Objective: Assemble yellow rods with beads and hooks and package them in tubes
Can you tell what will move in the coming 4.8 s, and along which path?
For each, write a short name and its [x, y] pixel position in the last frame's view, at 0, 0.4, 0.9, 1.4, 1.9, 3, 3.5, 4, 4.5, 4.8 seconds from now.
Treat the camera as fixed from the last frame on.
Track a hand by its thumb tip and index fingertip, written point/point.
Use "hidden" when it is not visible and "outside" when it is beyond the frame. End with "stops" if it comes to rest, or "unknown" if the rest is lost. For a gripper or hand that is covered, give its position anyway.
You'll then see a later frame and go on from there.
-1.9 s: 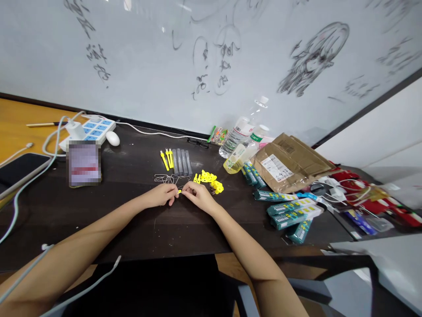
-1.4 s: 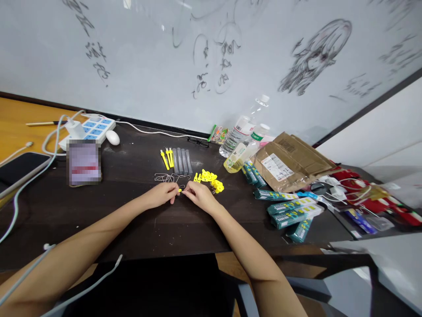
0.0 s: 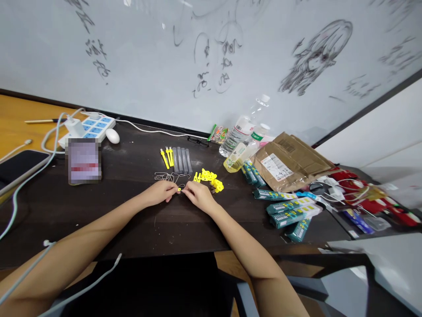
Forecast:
yellow plastic rod: [173, 192] [172, 192] [172, 193] [177, 188] [176, 188] [174, 195] [177, 192] [177, 185] [182, 170] [176, 179]
thin wire hook: [182, 190] [181, 191] [182, 190] [185, 185] [185, 181] [184, 193] [186, 189] [185, 189] [176, 176] [175, 191]
left hand: [179, 189]/[178, 196] [178, 191]/[178, 198] [178, 191]/[177, 199] [182, 186]/[181, 187] [184, 179]/[180, 187] [182, 196]/[179, 199] [182, 194]/[179, 194] [179, 187]/[183, 180] [175, 172]/[175, 164] [178, 174]/[180, 176]
right hand: [184, 191]/[186, 194] [182, 191]/[186, 195] [182, 191]/[187, 194] [187, 187]/[188, 194] [182, 192]/[182, 186] [190, 178]/[189, 188] [190, 180]/[189, 184] [184, 187]/[185, 194] [189, 182]/[186, 185] [181, 192]/[182, 195]

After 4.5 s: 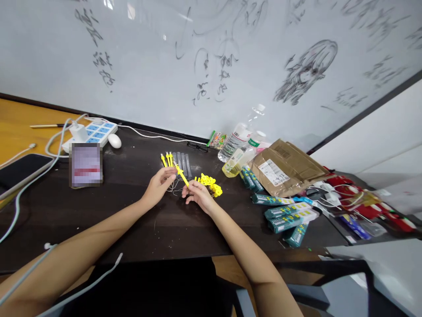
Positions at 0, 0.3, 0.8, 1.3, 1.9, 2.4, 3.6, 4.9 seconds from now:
yellow plastic rod: [182, 175] [177, 184] [174, 201] [175, 203] [169, 205] stops
thin wire hook: [176, 180] [175, 195] [162, 215] [161, 217] [151, 221] [152, 222] [152, 229] [153, 225]
yellow plastic bead: hidden hidden hidden hidden hidden [206, 183] [184, 190] [185, 191]
left hand: [175, 177]/[175, 169] [178, 179]/[180, 181] [186, 190]/[185, 200] [187, 191]/[185, 198] [185, 188]/[186, 191] [183, 187]/[183, 191] [181, 189]/[178, 192] [181, 193]/[180, 196]
right hand: [189, 187]/[186, 190] [182, 197]/[182, 199] [187, 188]/[187, 190] [190, 184]/[186, 187] [188, 187]/[186, 185] [207, 185]/[206, 183] [183, 193]/[186, 192] [187, 193]/[189, 192]

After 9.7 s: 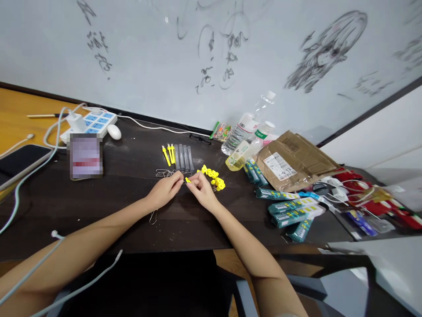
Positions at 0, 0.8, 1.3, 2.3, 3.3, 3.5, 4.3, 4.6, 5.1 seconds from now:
right hand: [189, 183]/[191, 182] [185, 190]/[189, 191] [185, 188]/[189, 187] stops

